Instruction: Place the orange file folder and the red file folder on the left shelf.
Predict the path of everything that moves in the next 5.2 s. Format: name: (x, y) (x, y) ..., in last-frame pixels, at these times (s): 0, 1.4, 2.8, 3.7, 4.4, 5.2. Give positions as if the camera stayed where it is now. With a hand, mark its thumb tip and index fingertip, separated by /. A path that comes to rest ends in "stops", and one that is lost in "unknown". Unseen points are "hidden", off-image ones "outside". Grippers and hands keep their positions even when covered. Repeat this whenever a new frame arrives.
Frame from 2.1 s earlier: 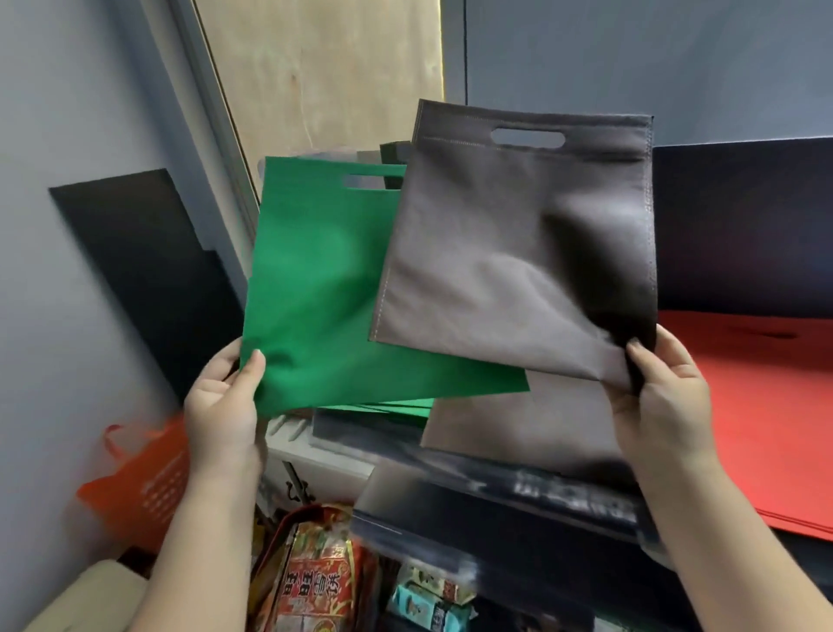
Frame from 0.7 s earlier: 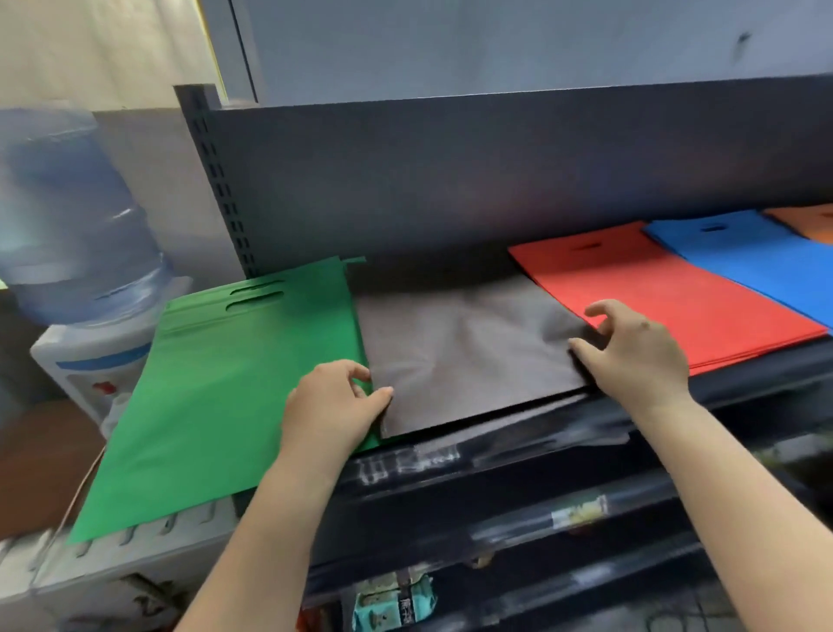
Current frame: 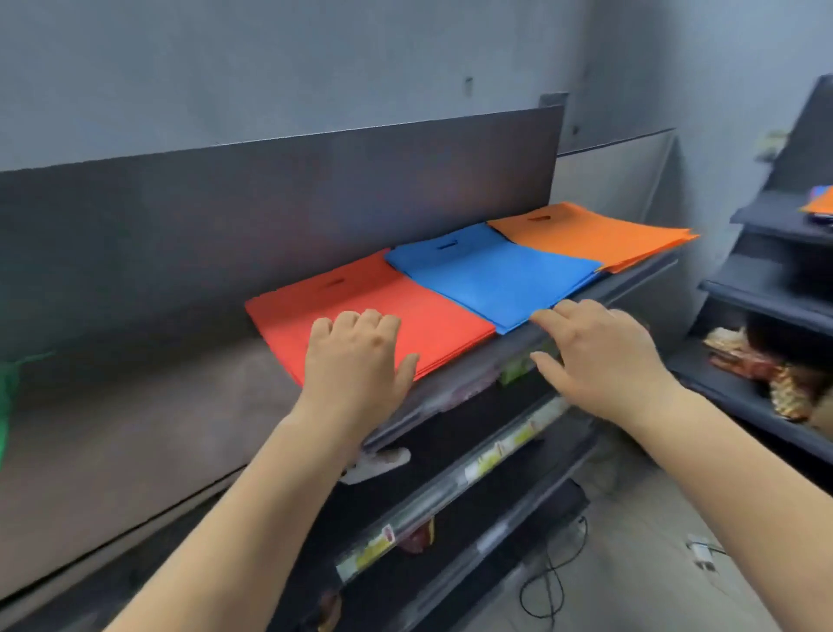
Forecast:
orange file folder: (821, 202) (821, 202) outside outside outside (710, 169)
red file folder: hidden outside outside outside (817, 155) (693, 168)
left hand: (417, 345)/(395, 318) outside outside (813, 208)/(811, 205) (777, 184)/(790, 180) (703, 207)/(712, 204)
right hand: (523, 347)/(527, 310) outside outside outside outside (799, 197)/(806, 181)

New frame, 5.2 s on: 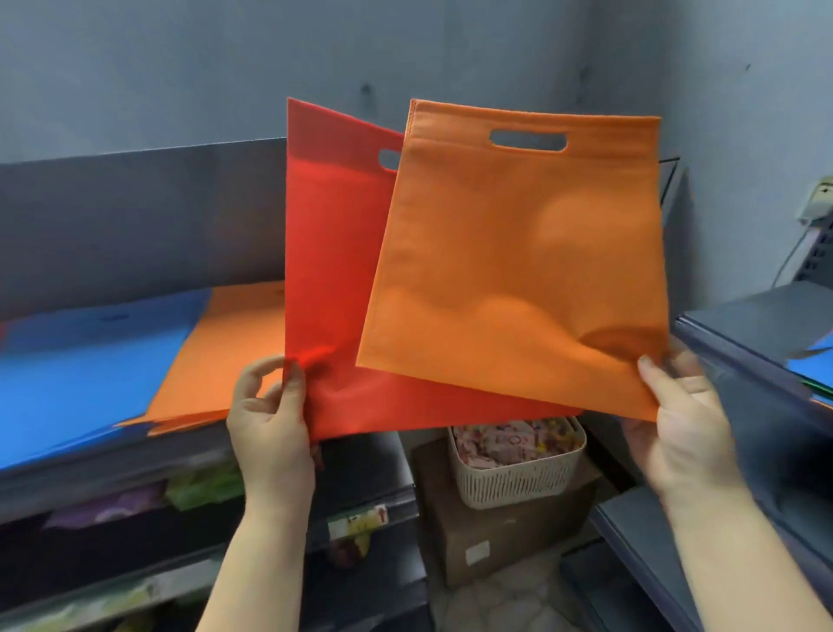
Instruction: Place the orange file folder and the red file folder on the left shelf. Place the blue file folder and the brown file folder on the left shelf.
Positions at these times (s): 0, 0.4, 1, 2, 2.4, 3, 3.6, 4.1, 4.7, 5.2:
orange file folder: (523, 258) (359, 257) (285, 320) (290, 333) stops
red file folder: (341, 274) (182, 302) (26, 368) outside outside outside stops
blue file folder: (816, 365) (816, 365) (816, 365) (816, 365) (816, 365) (816, 365) (816, 365) (816, 365) (816, 365) outside
left hand: (292, 360)/(291, 361) (86, 398)/(80, 400) outside outside outside outside (76, 395)/(88, 352) (525, 456)/(527, 385) outside outside
right hand: (640, 352)/(635, 327) (467, 323)/(460, 301) (358, 332)/(374, 314) outside outside outside (172, 431)/(206, 388) (670, 560)/(719, 481) outside outside

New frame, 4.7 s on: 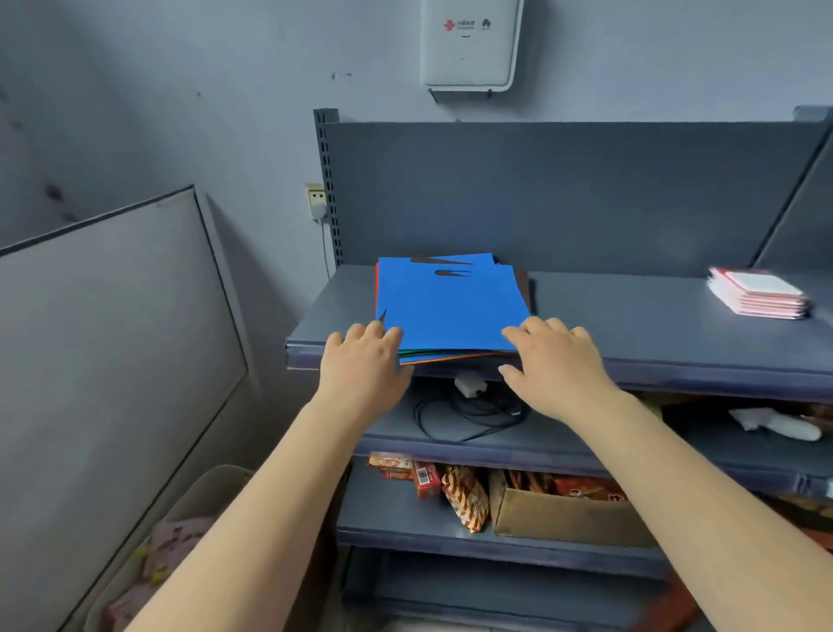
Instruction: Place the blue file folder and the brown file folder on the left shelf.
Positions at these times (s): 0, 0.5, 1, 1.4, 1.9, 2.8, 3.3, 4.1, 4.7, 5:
blue file folder: (453, 308) (453, 306) (484, 312) (490, 302) (496, 286) (258, 332) hidden hidden hidden hidden
brown file folder: (523, 287) (523, 287) (523, 287) (404, 308) (406, 311) outside hidden hidden hidden hidden
left hand: (410, 358)/(397, 330) (433, 350)/(426, 324) (437, 334)/(444, 326) (406, 323)/(380, 321) (362, 303)/(356, 306) outside unknown
right hand: (497, 357)/(503, 330) (507, 328)/(524, 322) (533, 326)/(550, 324) (554, 319)/(549, 317) (554, 307)/(549, 293) (379, 352)/(372, 341) outside unknown

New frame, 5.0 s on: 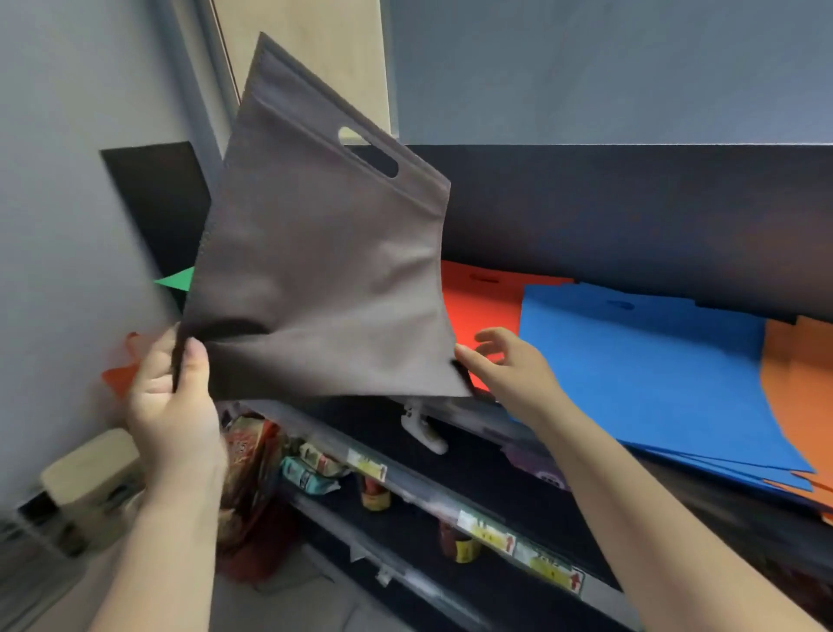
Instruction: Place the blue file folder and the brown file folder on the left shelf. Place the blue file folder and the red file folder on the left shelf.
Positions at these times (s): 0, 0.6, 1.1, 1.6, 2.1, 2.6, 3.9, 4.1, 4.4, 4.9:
brown file folder: (325, 254) (278, 284) (318, 277) (354, 301) (379, 287) stops
left hand: (186, 340)/(196, 323) (150, 315)/(151, 299) (222, 283)/(222, 275) (264, 289)/(264, 287) (306, 273)/(313, 260) (560, 368)/(572, 330) unknown
right hand: (451, 347)/(464, 338) (351, 328)/(348, 328) (366, 300)/(372, 300) (378, 311)/(388, 314) (392, 301)/(413, 292) (665, 448)/(719, 417) unknown

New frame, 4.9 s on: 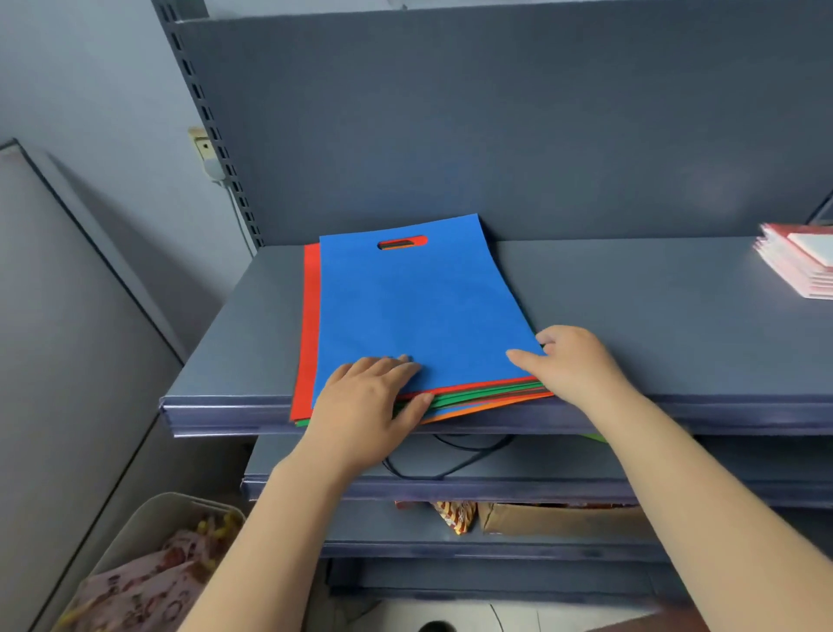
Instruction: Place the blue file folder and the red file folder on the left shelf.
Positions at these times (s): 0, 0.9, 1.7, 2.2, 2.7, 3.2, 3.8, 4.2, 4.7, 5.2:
blue file folder: (416, 310) (458, 305) (377, 306) outside hidden hidden hidden hidden hidden hidden
red file folder: (308, 326) (332, 322) (60, 377) hidden hidden hidden hidden hidden hidden hidden
left hand: (428, 389)/(420, 352) (311, 359)/(293, 369) outside unknown
right hand: (511, 351)/(541, 369) (551, 316)/(549, 311) (536, 375)/(530, 360) outside unknown

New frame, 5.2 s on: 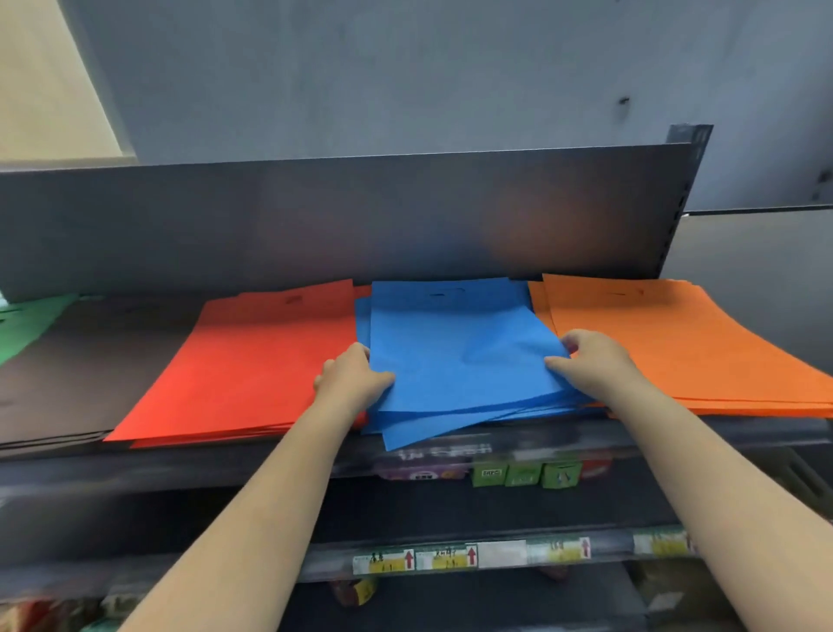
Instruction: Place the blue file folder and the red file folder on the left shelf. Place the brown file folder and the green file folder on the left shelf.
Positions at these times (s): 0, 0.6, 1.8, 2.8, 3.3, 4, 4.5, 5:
blue file folder: (458, 345) (487, 343) hidden hidden hidden hidden hidden hidden
left hand: (386, 374)/(371, 361) (431, 344)/(421, 321) outside outside outside outside outside outside
right hand: (548, 359)/(554, 349) (584, 349)/(582, 334) outside outside unknown

